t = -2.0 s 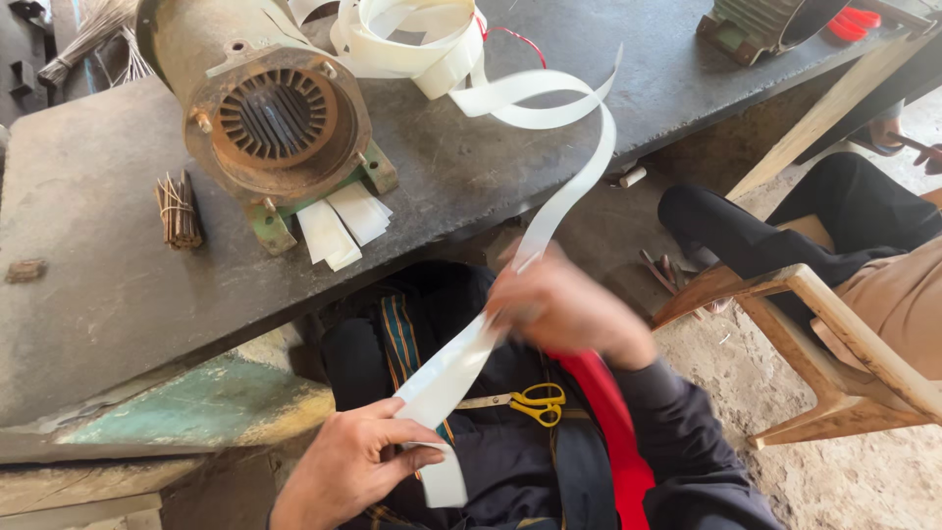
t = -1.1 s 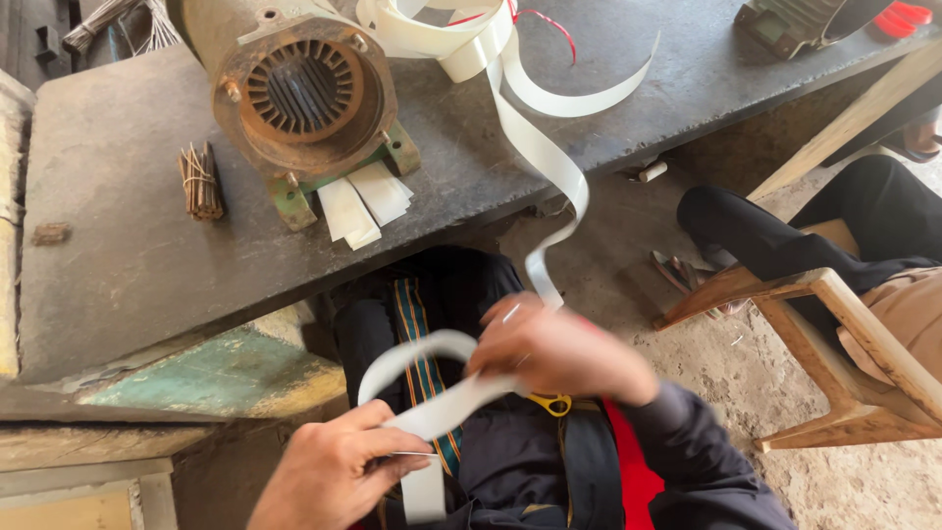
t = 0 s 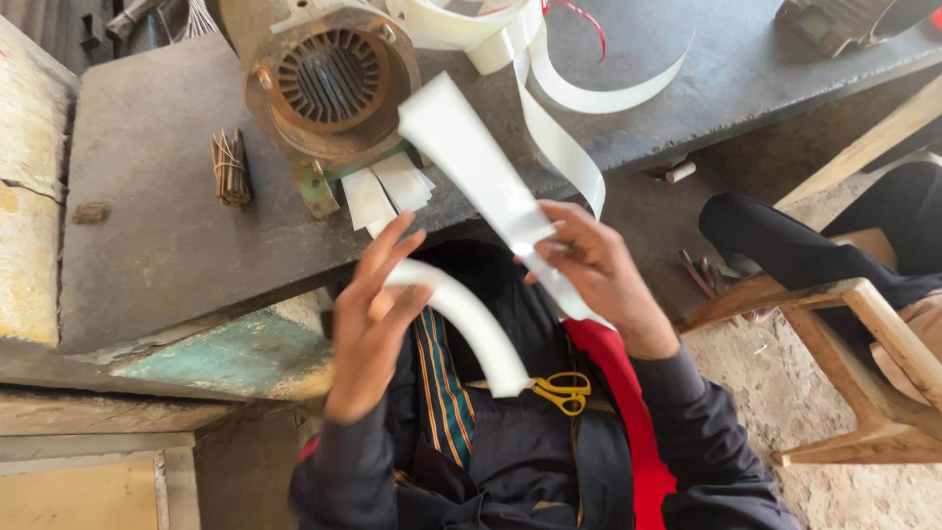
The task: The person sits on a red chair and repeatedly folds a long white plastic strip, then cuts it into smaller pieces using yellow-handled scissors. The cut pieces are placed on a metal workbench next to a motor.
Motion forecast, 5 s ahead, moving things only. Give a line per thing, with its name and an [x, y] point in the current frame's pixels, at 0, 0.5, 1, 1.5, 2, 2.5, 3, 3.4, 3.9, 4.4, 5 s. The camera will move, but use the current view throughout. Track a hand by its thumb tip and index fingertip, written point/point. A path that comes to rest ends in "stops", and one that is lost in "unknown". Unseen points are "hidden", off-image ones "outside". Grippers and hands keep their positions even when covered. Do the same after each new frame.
short white plastic template piece: [471, 321] [519, 200] [543, 172] [508, 178] [501, 186] [487, 189] [489, 195] stops
left hand: [424, 292]/[423, 250] [513, 160]/[446, 71] [542, 131]/[567, 128] [506, 147]/[527, 136] [498, 160]/[519, 152] [486, 176]/[504, 158] [489, 186]/[506, 169] [488, 185]/[507, 173] stops
right hand: [543, 252]/[537, 206] [558, 215]/[542, 193] [553, 205]/[535, 204] [516, 224]/[503, 230] [508, 234]/[494, 238] [500, 242]/[487, 251] [496, 247]/[485, 257] stops

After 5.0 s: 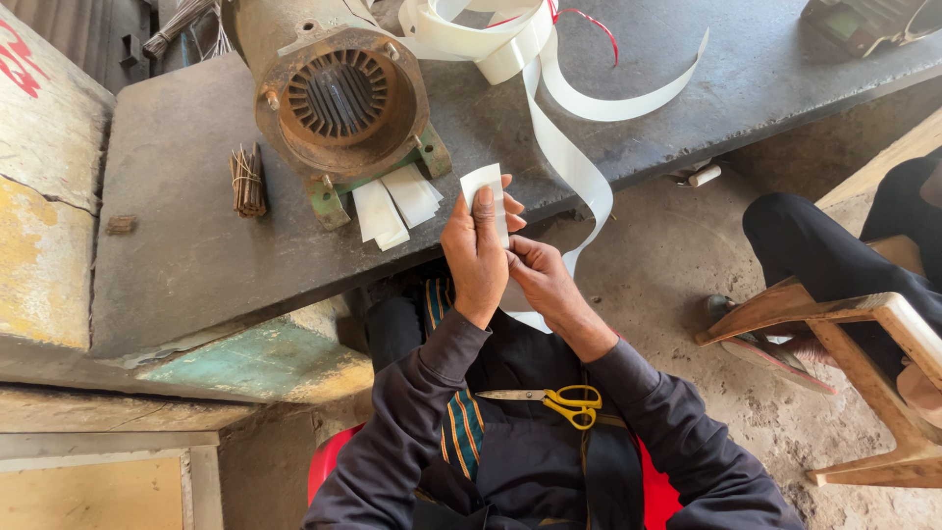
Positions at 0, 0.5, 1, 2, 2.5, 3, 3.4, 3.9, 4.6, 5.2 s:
yellow-handled scissors: [551, 396] [551, 396] [551, 396] [551, 396] [548, 392] [561, 341] [565, 336] [517, 399] [520, 343] [521, 341]
short white plastic template piece: [490, 200] [465, 216] [464, 221] [429, 299] [426, 250] [424, 269] [439, 281] [447, 285] [454, 295] [455, 294]
left hand: [484, 191]/[507, 180] [442, 185]/[468, 172] [439, 195]/[466, 180] [475, 280]/[476, 283] [448, 231]/[441, 233] [467, 253]/[480, 244] [472, 275]/[519, 238] [473, 263]/[474, 253] [489, 268]/[479, 251] [495, 274]/[491, 234]
right hand: [500, 251]/[488, 259] [494, 261]/[485, 264] [491, 265]/[484, 268] [531, 303]/[543, 270] [577, 427]/[556, 382] [593, 395]/[552, 348] [592, 377]/[560, 332] [552, 455]/[508, 392] [535, 401]/[510, 338] [537, 398]/[511, 336]

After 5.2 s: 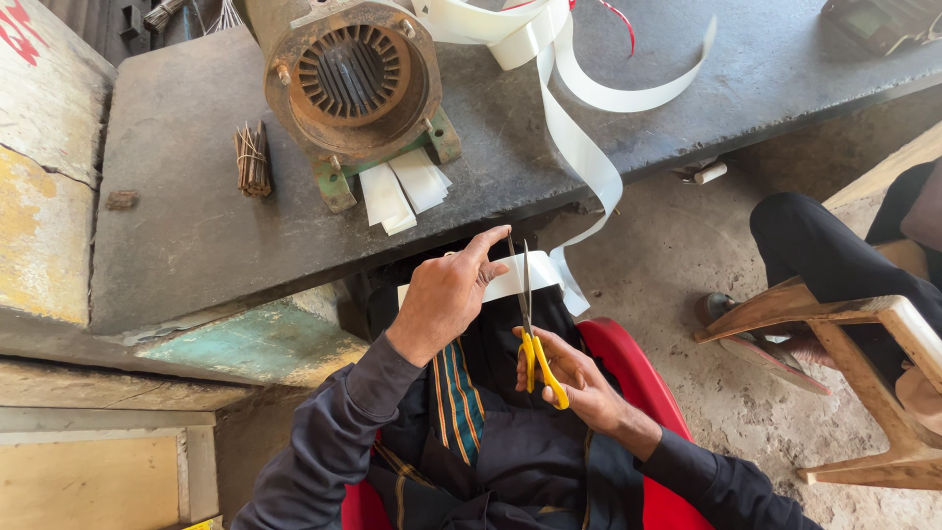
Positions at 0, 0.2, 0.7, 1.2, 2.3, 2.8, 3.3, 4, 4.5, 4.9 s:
yellow-handled scissors: [528, 334] [529, 334] [529, 335] [529, 335] [536, 374] [510, 394] stops
long white plastic strip: [606, 184] [607, 185] [607, 184] [607, 184] [593, 166] [593, 166] [593, 166] [593, 166] [593, 166] [616, 171]
short white plastic template piece: [464, 284] [464, 284] [464, 285] [464, 285] [451, 298] [491, 359] [448, 363] [445, 363] [457, 363] [497, 379]
short white plastic piece: hidden hidden hidden hidden hidden [508, 355] [449, 184] [402, 168] [409, 178] [409, 178]
left hand: [506, 265]/[503, 224] [507, 266]/[504, 224] [507, 264]/[504, 223] [506, 265]/[505, 224] [472, 279]/[475, 249] [502, 346]/[495, 342] [449, 332]/[449, 330] [440, 326]/[442, 323] [445, 324]/[445, 328] [491, 341]/[493, 342]
right hand: [543, 392]/[517, 329] [544, 392]/[518, 329] [542, 392]/[520, 331] [539, 390]/[522, 332] [562, 400]/[548, 373] [516, 366]/[518, 336] [521, 218]/[505, 206] [443, 183]/[421, 168] [535, 260]/[526, 250] [576, 243]/[579, 234]

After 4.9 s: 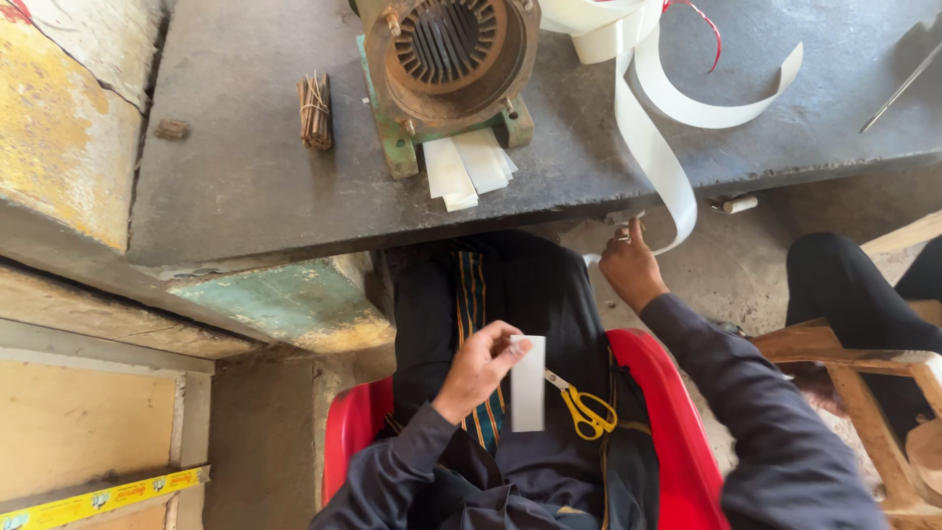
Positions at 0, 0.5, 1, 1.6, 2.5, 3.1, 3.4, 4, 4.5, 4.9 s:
long white plastic strip: [676, 193] [704, 199] [734, 220] [688, 221] [689, 217] [705, 223] [713, 226] [721, 231] [718, 228] [732, 233]
short white plastic template piece: [527, 383] [519, 313] [223, 356] [564, 346] [480, 293] [497, 304] [503, 312] [504, 313] [527, 278] [543, 260]
left hand: [527, 343]/[526, 344] [459, 278]/[490, 260] [129, 368]/[152, 328] [587, 418]/[587, 406] [468, 271]/[418, 221] [493, 281]/[525, 273] [503, 292]/[532, 286] [505, 290]/[532, 272] [531, 247]/[555, 237] [553, 231]/[574, 226]
right hand: [613, 259]/[616, 250] [672, 281]/[658, 272] [809, 212]/[804, 215] [577, 279]/[524, 238] [498, 343]/[489, 316] [513, 337]/[500, 343] [520, 350]/[505, 327] [514, 351]/[505, 352] [530, 316]/[520, 316] [542, 298]/[529, 298]

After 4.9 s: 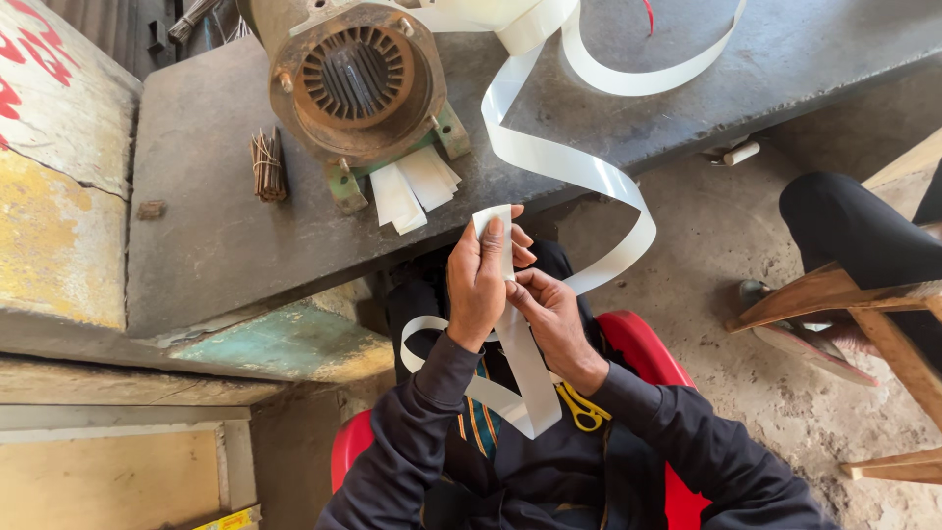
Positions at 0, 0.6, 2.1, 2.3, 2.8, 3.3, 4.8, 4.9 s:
yellow-handled scissors: [575, 402] [575, 402] [575, 402] [575, 402] [575, 402] [575, 402] [575, 402] [561, 383]
short white plastic template piece: [499, 250] [499, 253] [496, 257] [496, 256] [490, 263] [474, 269] [415, 291] [416, 291]
left hand: [493, 222]/[518, 211] [494, 226]/[522, 215] [490, 230]/[517, 219] [490, 229]/[518, 220] [483, 229]/[510, 223] [454, 224]/[482, 214] [440, 272]/[428, 279] [442, 269]/[428, 277]
right hand: [509, 286]/[500, 288] [508, 290]/[501, 293] [505, 296]/[498, 298] [504, 294]/[496, 293] [495, 310]/[487, 306] [488, 326]/[483, 314] [567, 362]/[565, 352] [580, 405]/[572, 385]

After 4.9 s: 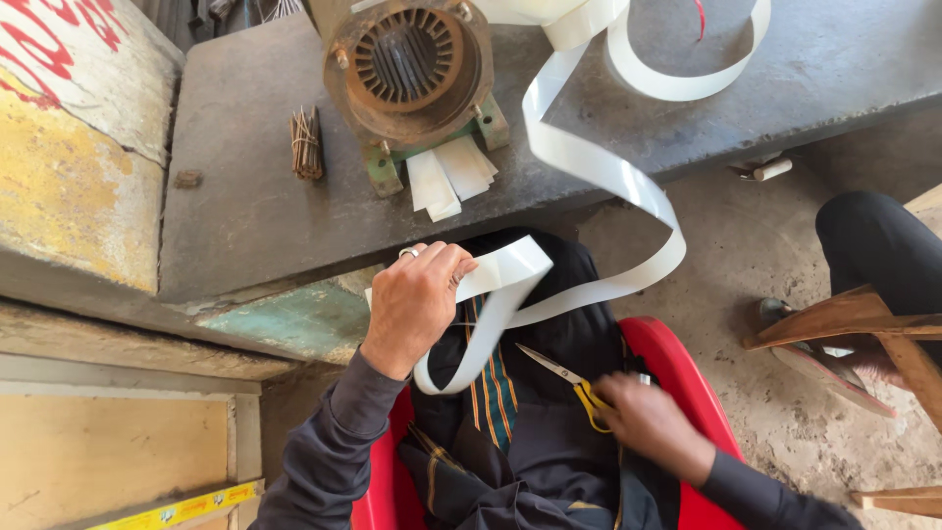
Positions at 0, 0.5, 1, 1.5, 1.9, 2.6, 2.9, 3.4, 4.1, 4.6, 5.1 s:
yellow-handled scissors: [581, 384] [575, 410] [560, 364] [560, 346] [560, 346] [551, 354] [548, 348] [568, 397] stops
long white plastic strip: [656, 199] [671, 205] [675, 204] [674, 206] [676, 205] [674, 205] [670, 202] [652, 180] stops
short white plastic template piece: [449, 280] [461, 283] [492, 291] [504, 298] [506, 297] [500, 312] [502, 323] [496, 323] [506, 352] [461, 322] [461, 316]
short white plastic piece: hidden hidden hidden hidden hidden hidden hidden hidden [528, 332] [475, 175] [460, 158]
left hand: [477, 260]/[462, 267] [475, 263]/[466, 264] [510, 271]/[504, 271] [525, 278]/[518, 277] [525, 277]/[520, 276] [518, 290]/[514, 289] [519, 306]/[515, 303] [506, 301]/[502, 302] [523, 317]/[525, 314] [464, 304]/[469, 304] [464, 302]/[469, 301]
right hand: [598, 409]/[591, 388] [599, 446]/[570, 402] [580, 436]/[537, 359] [572, 418]/[542, 340] [568, 415]/[545, 341] [555, 409]/[539, 349] [551, 412]/[535, 348] [586, 428]/[573, 388] [552, 315]/[551, 303] [514, 208]/[501, 197] [483, 179]/[478, 179]

